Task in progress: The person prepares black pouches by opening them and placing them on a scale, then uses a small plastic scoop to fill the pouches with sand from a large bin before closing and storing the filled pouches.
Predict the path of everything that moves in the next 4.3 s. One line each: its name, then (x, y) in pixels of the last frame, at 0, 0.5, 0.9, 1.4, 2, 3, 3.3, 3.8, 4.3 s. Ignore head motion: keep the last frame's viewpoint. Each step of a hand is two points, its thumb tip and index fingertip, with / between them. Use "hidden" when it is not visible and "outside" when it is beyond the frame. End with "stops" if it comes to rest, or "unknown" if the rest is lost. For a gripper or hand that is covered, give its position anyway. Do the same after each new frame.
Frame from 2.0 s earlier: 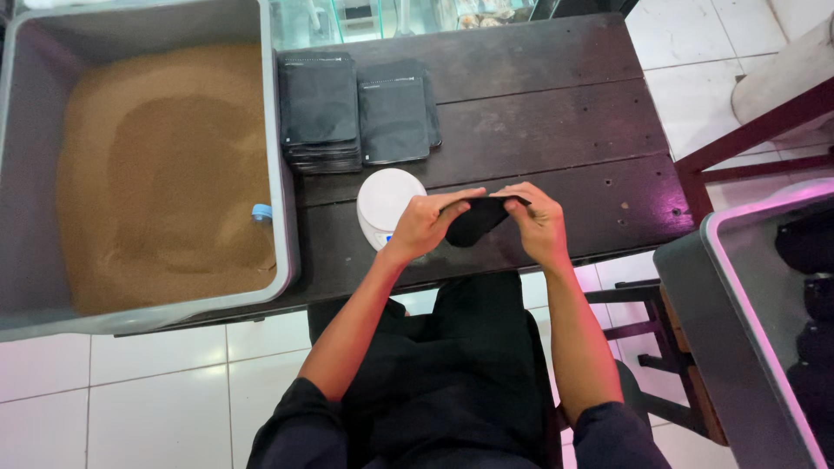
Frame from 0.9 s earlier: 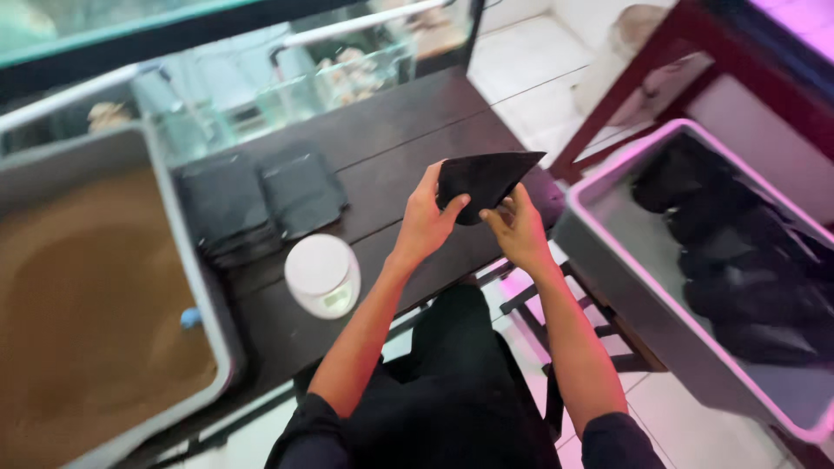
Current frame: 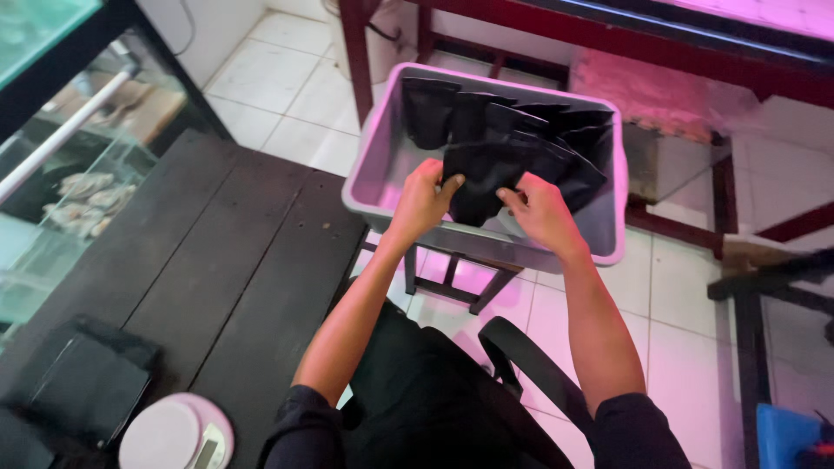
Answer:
filled black pouch: (485, 180) (530, 202) (551, 191) (552, 187) (555, 182) hidden hidden hidden hidden
black stand-up pouch: (89, 388) (89, 388) (89, 388) (89, 388) (89, 388) (89, 388) (89, 388) (89, 388) (70, 372)
left hand: (472, 177)/(465, 174) (525, 202)/(509, 215) (551, 191)/(543, 200) (552, 191)/(540, 162) (500, 176)/(502, 137) (137, 348)/(106, 330) (83, 413)/(51, 405) (76, 430)/(49, 422) (76, 435)/(55, 424)
right hand: (501, 196)/(497, 190) (549, 213)/(547, 229) (562, 199)/(577, 178) (561, 205)/(585, 171) (491, 190)/(502, 149) (157, 362)/(116, 335) (115, 420)/(69, 412) (107, 405)/(83, 398) (108, 404)/(101, 403)

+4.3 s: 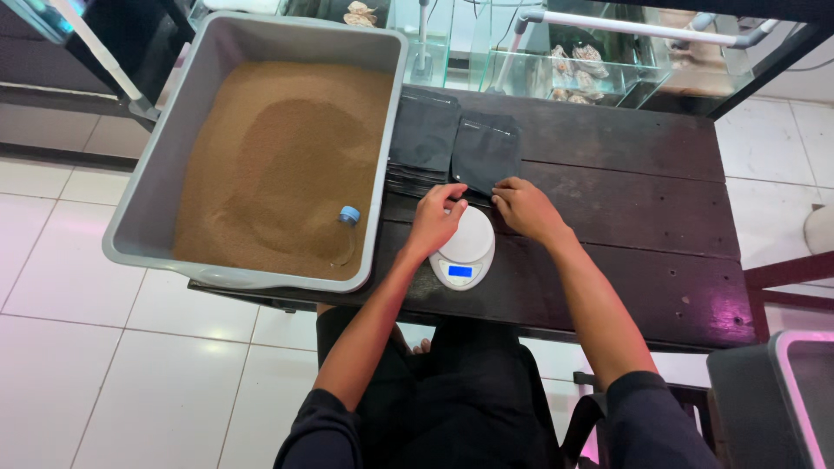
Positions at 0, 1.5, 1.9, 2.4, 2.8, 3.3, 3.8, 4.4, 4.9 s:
black stand-up pouch: (486, 156) (483, 208) (503, 224) (503, 224) (505, 225) (489, 210) (474, 224) (505, 229) (488, 200)
left hand: (475, 198)/(478, 180) (483, 241)/(443, 195) (513, 273)/(491, 215) (502, 271)/(501, 230) (487, 264)/(495, 234) (473, 256)/(471, 259) (481, 265)/(460, 248) (465, 263)/(470, 262) (487, 245)/(492, 226)
right hand: (485, 201)/(481, 193) (523, 232)/(526, 244) (480, 280)/(491, 245) (480, 288)/(502, 233) (473, 281)/(496, 236) (484, 257)/(482, 243) (483, 258)/(476, 249) (492, 263)/(489, 260) (510, 256)/(500, 245)

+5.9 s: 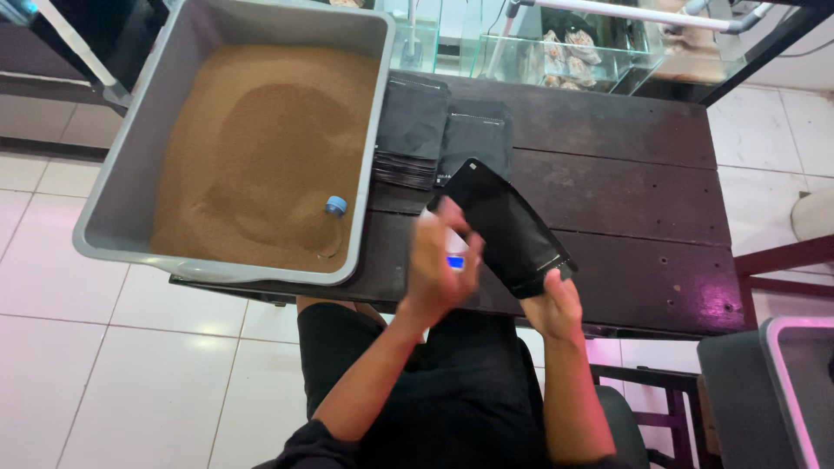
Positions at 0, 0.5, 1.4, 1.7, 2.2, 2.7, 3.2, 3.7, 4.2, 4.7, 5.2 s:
black stand-up pouch: (504, 228) (500, 237) (516, 232) (512, 228) (493, 213) (474, 213) (485, 211) (497, 201) (490, 209) (360, 158) (171, 165)
left hand: (477, 244)/(466, 226) (450, 202)/(442, 188) (445, 239)/(438, 238) (419, 235)/(437, 225) (414, 199)/(419, 200) (415, 174)/(428, 169) (430, 179)/(426, 178) (428, 180)/(417, 175) (515, 258)/(487, 160) (413, 206)/(327, 103) (236, 163)/(120, 101)
right hand: (554, 271)/(522, 239) (542, 279)/(517, 242) (563, 278)/(563, 282) (548, 282)/(554, 280) (532, 264)/(528, 259) (508, 276)/(495, 284) (522, 252)/(523, 255) (540, 238)/(550, 253) (506, 268)/(527, 214) (385, 238)/(388, 136) (343, 229)/(330, 228)

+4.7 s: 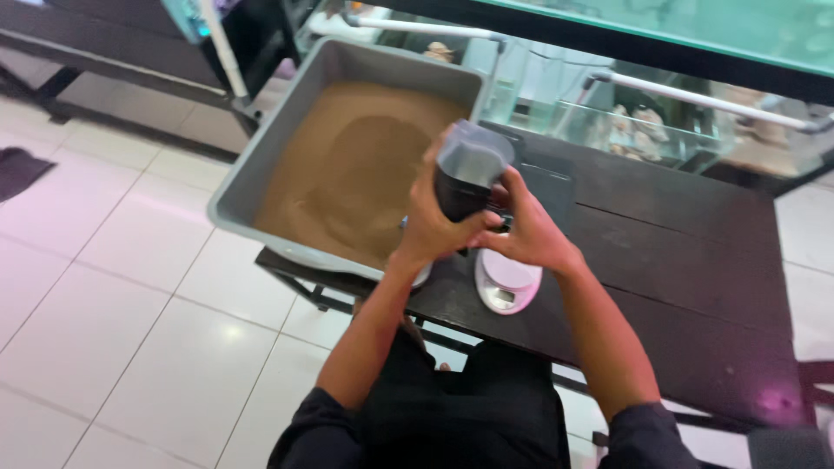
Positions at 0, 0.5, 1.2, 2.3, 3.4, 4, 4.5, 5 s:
black stand-up pouch: (467, 180) (313, 161) (344, 163) (341, 158) (363, 171) (341, 159) (351, 167) (358, 170)
clear plastic scoop with blue cap: (410, 229) (407, 223) (415, 154) (411, 199) (381, 143) (387, 204) (419, 141) (379, 135)
left hand: (504, 227)/(449, 133) (361, 168)/(291, 107) (383, 189)/(333, 122) (374, 177)/(328, 124) (385, 208)/(355, 143) (375, 178)/(328, 125) (380, 193)/(342, 135) (383, 203)/(352, 140)
right hand: (462, 254)/(483, 168) (418, 243)/(406, 240) (441, 164)/(437, 142) (422, 185)/(422, 190) (412, 155)/(387, 134) (389, 206)/(389, 205) (443, 155)/(432, 125) (409, 147)/(387, 127)

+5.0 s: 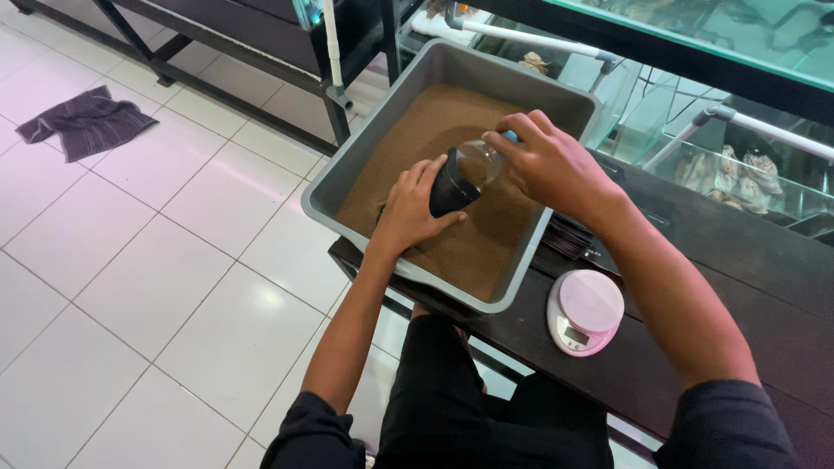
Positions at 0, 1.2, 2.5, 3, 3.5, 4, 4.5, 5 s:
black stand-up pouch: (451, 186) (445, 181) (439, 178) (450, 183) (445, 180) (438, 175) (446, 181) (446, 185)
clear plastic scoop with blue cap: (483, 156) (513, 171) (475, 236) (515, 147) (499, 129) (462, 233) (521, 155) (480, 147)
left hand: (469, 224)/(450, 155) (472, 218)/(445, 148) (469, 206)/(438, 142) (469, 221)/(450, 151) (466, 215)/(441, 150) (469, 203)/(435, 138) (469, 215)/(445, 148) (467, 219)/(446, 151)
right hand: (511, 173)/(494, 150) (544, 192)/(531, 165) (479, 252)/(471, 238) (548, 164)/(537, 127) (526, 138)/(510, 122) (454, 258)/(459, 248) (549, 172)/(536, 143) (513, 154)/(494, 141)

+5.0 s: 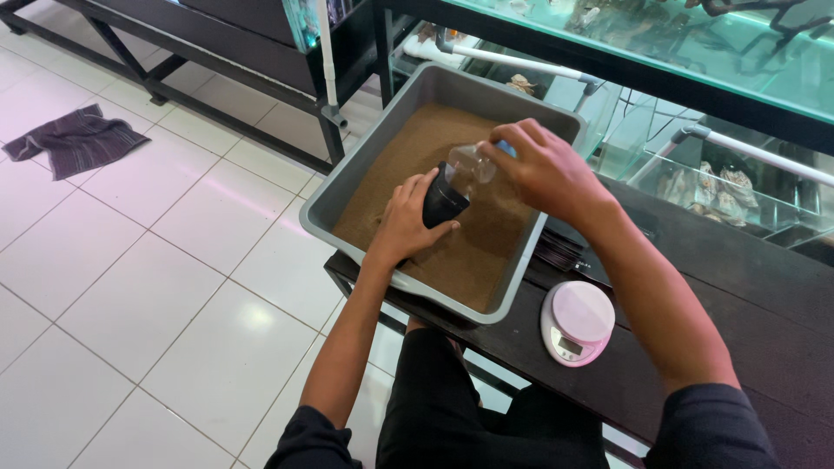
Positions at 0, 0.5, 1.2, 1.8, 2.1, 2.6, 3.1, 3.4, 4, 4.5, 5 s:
clear plastic scoop with blue cap: (474, 164) (458, 257) (518, 170) (503, 155) (463, 247) (509, 191) (470, 174) (503, 180) (492, 230) (487, 168) (497, 187)
right hand: (506, 171)/(488, 159) (455, 262)/(458, 267) (546, 182)/(533, 151) (527, 165)/(513, 153) (469, 252)/(465, 253) (534, 205)/(521, 184) (496, 178)/(480, 169) (516, 178)/(510, 175) (508, 244)/(491, 226) (520, 185)/(498, 155) (514, 185)/(508, 178)

